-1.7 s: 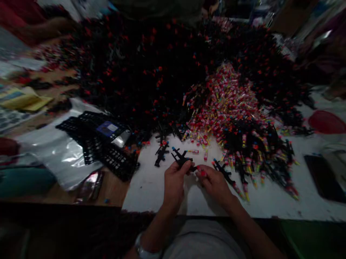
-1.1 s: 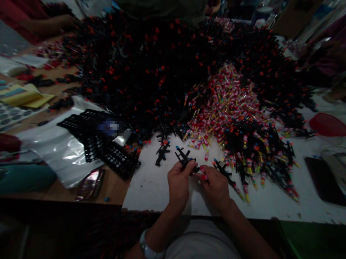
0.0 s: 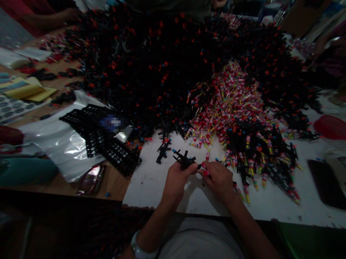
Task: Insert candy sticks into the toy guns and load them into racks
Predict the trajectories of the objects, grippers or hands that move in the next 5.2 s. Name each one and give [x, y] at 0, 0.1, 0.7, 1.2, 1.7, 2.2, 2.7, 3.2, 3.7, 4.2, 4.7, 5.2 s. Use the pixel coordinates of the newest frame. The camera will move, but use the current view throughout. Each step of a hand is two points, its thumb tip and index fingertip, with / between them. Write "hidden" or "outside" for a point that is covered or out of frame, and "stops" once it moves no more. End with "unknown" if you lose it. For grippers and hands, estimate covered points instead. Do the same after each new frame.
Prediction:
black toy gun: [185, 160] [186, 161] [250, 144] hidden hidden hidden hidden hidden hidden hidden hidden hidden
pink candy stick: [204, 171] [205, 172] [261, 160] hidden hidden hidden hidden hidden hidden hidden hidden hidden
black toy gun: [163, 150] [163, 150] [163, 150] [180, 157] [189, 160] [189, 159] [188, 162] [262, 141] hidden hidden hidden hidden
pink candy stick: hidden hidden hidden [196, 165] [204, 165] [208, 166] [206, 173] hidden hidden hidden hidden hidden
black toy gun: [163, 132] [163, 132] [163, 132] [163, 132] [163, 132] [163, 132] [163, 132] [163, 132] [183, 157] [192, 154] [183, 159] [180, 159]
pink candy stick: hidden hidden hidden hidden hidden hidden hidden hidden [208, 152] [209, 158] [208, 162] [200, 160]
left hand: [199, 165]/[196, 163] [199, 164]/[195, 162] [176, 151]/[172, 146] [186, 160]/[179, 158] [197, 161]/[195, 158] [197, 159]/[193, 157] [195, 161]/[189, 159] [175, 151]/[169, 146] [181, 160]/[178, 158] [185, 162]/[174, 152] [191, 159]/[192, 161] [194, 160]/[192, 160]
right hand: [200, 171]/[202, 166] [201, 171]/[202, 166] [249, 154]/[257, 143] [192, 168]/[191, 166] [206, 171]/[200, 166] [209, 171]/[204, 164] [202, 175]/[201, 168] [259, 152]/[265, 139] [208, 150]/[207, 148] [205, 156]/[206, 160] [210, 153]/[205, 152] [201, 163]/[196, 161]

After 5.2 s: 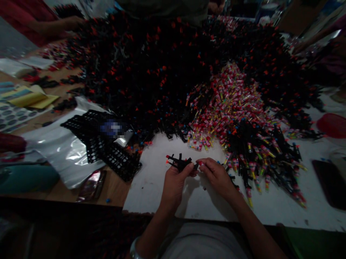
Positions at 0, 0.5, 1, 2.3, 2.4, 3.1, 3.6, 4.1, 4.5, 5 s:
black toy gun: [180, 163] [186, 162] [200, 158] hidden hidden hidden hidden hidden hidden hidden
pink candy stick: [201, 163] [204, 165] [219, 167] hidden hidden hidden hidden hidden hidden hidden
black toy gun: hidden hidden hidden [184, 154] [183, 159] [182, 164] [182, 166] [238, 144] hidden hidden
pink candy stick: hidden hidden hidden [197, 163] [197, 168] [202, 167] [200, 173] hidden hidden hidden
black toy gun: hidden hidden hidden [182, 148] [182, 148] [182, 148] [182, 148] [182, 148] [184, 154] [180, 158]
left hand: [194, 164]/[193, 163] [196, 165]/[195, 165] [197, 165]/[196, 161] [174, 163]/[169, 158] [180, 166]/[180, 165] [194, 166]/[193, 166] [194, 167]/[192, 169] [194, 155]/[195, 152] [180, 160]/[182, 153] [176, 159]/[171, 151]
right hand: [201, 167]/[196, 164] [205, 168]/[202, 167] [222, 168]/[216, 163] [195, 162]/[192, 159] [195, 168]/[192, 164] [204, 170]/[199, 168] [200, 175]/[196, 173] [234, 158]/[242, 145] [196, 154]/[193, 152] [192, 156]/[193, 157]

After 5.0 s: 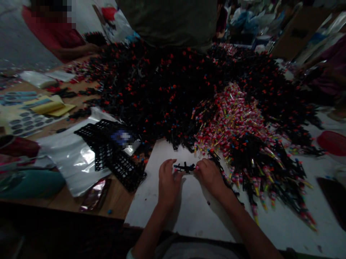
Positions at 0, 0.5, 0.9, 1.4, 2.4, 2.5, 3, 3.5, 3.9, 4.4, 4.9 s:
black toy gun: [185, 168] [184, 168] [186, 170] [187, 177] hidden hidden hidden hidden hidden hidden hidden
pink candy stick: [197, 168] [206, 172] [204, 176] hidden hidden hidden hidden hidden hidden hidden hidden
black toy gun with candy stick: [231, 189] [231, 189] [231, 189] [231, 189] [231, 189] [231, 189] [231, 189] [231, 189] [234, 181] [233, 174] [233, 174]
left hand: [181, 170]/[177, 161] [194, 172]/[194, 172] [196, 174]/[196, 174] [200, 179]/[199, 181] [199, 164]/[204, 159] [201, 167]/[205, 162] [208, 161]/[209, 156] [223, 192]/[214, 168] [235, 187]/[234, 168] [216, 186]/[209, 168] [209, 186]/[204, 171]
right hand: [197, 168]/[197, 169] [206, 177]/[203, 173] [206, 179]/[200, 175] [204, 188]/[201, 185] [201, 178]/[193, 174] [204, 182]/[196, 179] [219, 172]/[219, 165] [246, 156]/[262, 144] [251, 153]/[265, 137] [260, 206]/[274, 196] [247, 187]/[244, 185]

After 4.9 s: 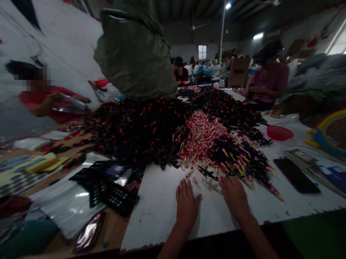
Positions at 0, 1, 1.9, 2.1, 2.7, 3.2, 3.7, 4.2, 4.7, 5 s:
black perforated rack: [111, 170] [103, 172] [200, 188] [197, 189] [193, 190] [192, 183] stops
black toy gun with candy stick: [208, 173] [207, 180] [211, 172] [203, 162] [194, 163] [180, 164] stops
black toy gun with candy stick: hidden hidden hidden hidden hidden hidden [208, 150] [191, 157] [185, 167] [183, 165]
left hand: [197, 194]/[190, 181] [97, 171]/[96, 168] [196, 178]/[192, 168] [198, 191]/[192, 176] [197, 195]/[185, 173] [199, 191]/[187, 178] [194, 186]/[185, 175] [190, 185]/[188, 176] [187, 185]/[187, 178] [190, 184]/[188, 176]
right hand: [221, 181]/[220, 181] [215, 184]/[211, 177] [213, 178]/[214, 179] [201, 176]/[201, 173] [191, 175]/[190, 176] [221, 156]/[223, 154] [214, 162]/[216, 163] [195, 175]/[195, 175] [189, 180]/[187, 178] [218, 168]/[216, 165]

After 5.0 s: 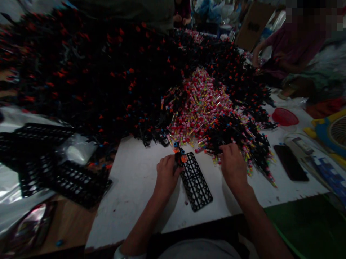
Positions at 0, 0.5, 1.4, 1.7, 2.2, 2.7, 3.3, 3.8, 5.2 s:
black toy gun with candy stick: [215, 149] [202, 147] [188, 144] stops
black toy gun with candy stick: hidden hidden [228, 142] [207, 145] [199, 154] [184, 161] stops
black toy gun with candy stick: hidden hidden hidden hidden hidden [223, 144] [202, 152] [183, 163] [180, 159]
left hand: [181, 167]/[179, 158] [184, 170]/[178, 158] [184, 168]/[177, 157] [189, 175]/[178, 157] [183, 174]/[178, 157] [187, 173]/[178, 156] [187, 176]/[176, 154] [184, 174]/[178, 158] [182, 176]/[181, 155]
right hand: [220, 153]/[216, 149] [189, 155]/[187, 153] [228, 150]/[227, 146] [203, 157]/[207, 151] [185, 164]/[185, 161] [216, 152]/[220, 149] [190, 167]/[187, 166] [195, 165]/[190, 163] [186, 170]/[184, 169]

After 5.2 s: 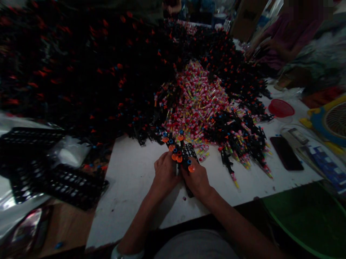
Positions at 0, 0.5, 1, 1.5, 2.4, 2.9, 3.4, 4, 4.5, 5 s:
black toy gun with candy stick: [188, 166] [190, 185] stops
black toy gun with candy stick: hidden [222, 162] [201, 142] [184, 141] hidden hidden hidden hidden hidden hidden
black toy gun with candy stick: hidden hidden hidden hidden [198, 149] [194, 157] hidden hidden hidden hidden
black toy gun with candy stick: hidden hidden hidden hidden hidden hidden [229, 142] [210, 139] hidden hidden
left hand: [180, 173]/[177, 152] [185, 171]/[180, 167] [180, 169]/[181, 169] [179, 169]/[179, 169] [193, 149]/[194, 147] [191, 148]/[193, 142] [201, 147]/[195, 140] [200, 141]/[193, 141] [198, 142]/[198, 128] [199, 142]/[196, 136]
right hand: [183, 166]/[182, 165] [225, 177]/[228, 180] [188, 146]/[188, 147] [183, 152]/[180, 146] [185, 161]/[188, 159] [184, 166]/[183, 166] [224, 145]/[226, 144] [197, 149]/[197, 147] [191, 153]/[188, 150] [222, 150]/[224, 148]

